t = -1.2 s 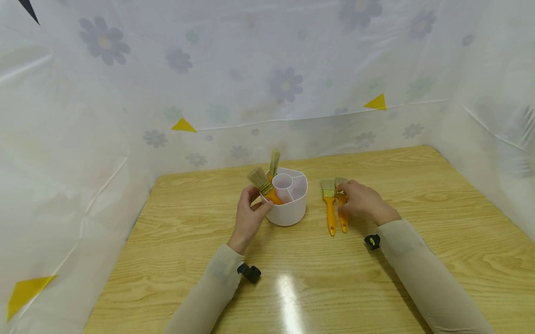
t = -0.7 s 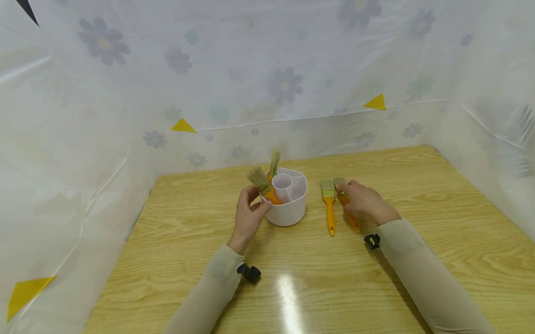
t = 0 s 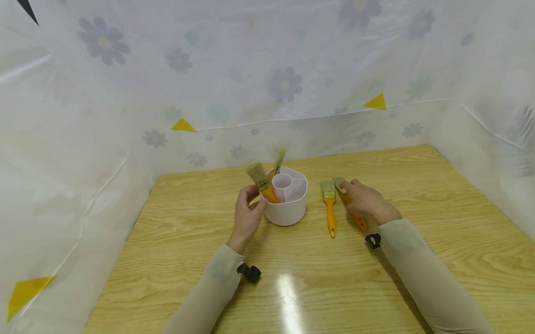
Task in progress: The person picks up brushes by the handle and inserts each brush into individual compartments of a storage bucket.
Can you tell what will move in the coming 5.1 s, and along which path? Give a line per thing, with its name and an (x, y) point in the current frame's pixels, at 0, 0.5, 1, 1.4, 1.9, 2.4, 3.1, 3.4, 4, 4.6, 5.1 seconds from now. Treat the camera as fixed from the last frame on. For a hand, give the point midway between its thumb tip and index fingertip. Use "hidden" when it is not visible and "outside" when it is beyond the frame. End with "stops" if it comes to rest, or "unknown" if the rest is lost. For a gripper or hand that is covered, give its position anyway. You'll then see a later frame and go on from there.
orange-handled paintbrush: (346, 200) (348, 201) (349, 199) (351, 199) (353, 199) (354, 199) (355, 197) (355, 197) (355, 197) stops
right hand: (347, 195) (349, 195) (350, 197) (352, 198) (352, 196) (352, 197) (355, 193) (352, 194) (353, 193) (356, 193) (359, 188)

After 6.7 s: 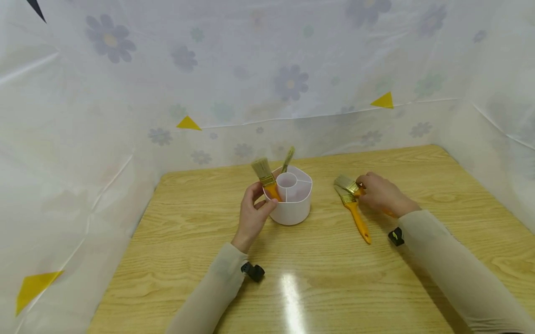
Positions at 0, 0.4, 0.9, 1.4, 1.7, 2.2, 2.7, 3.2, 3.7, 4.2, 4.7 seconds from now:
orange-handled paintbrush: (361, 193) (365, 193) (369, 195) (373, 195) stops
right hand: (361, 191) (365, 190) (372, 192) (376, 194) (376, 194) (369, 189) (363, 192) (363, 192) (368, 189) (371, 190) (372, 191)

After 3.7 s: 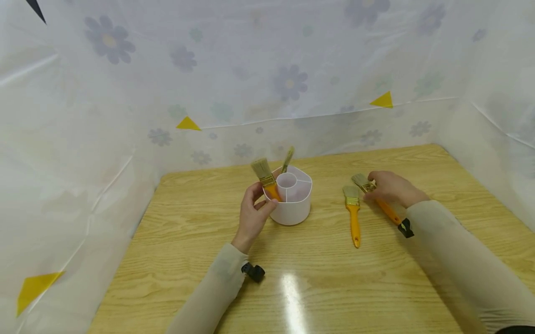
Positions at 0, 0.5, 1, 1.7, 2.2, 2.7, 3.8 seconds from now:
orange-handled paintbrush: (375, 196) (375, 195) (375, 196) (376, 196) (377, 196) (378, 194) (370, 177)
right hand: (368, 188) (371, 190) (372, 191) (374, 190) (376, 190) (377, 188) (369, 172)

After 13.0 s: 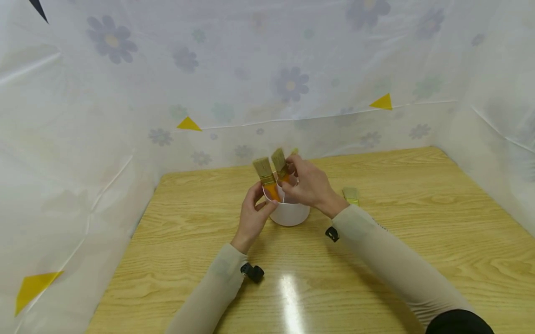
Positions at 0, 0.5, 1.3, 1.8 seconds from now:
right hand: (285, 174) (285, 175) (287, 174) (302, 170)

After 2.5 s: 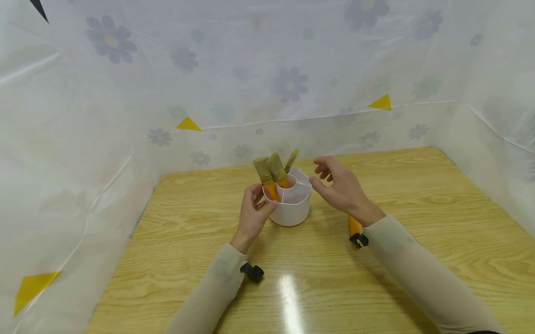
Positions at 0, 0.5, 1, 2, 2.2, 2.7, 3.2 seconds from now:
right hand: (314, 171) (323, 173) (333, 174) (343, 173) (344, 176) (348, 181) (349, 188)

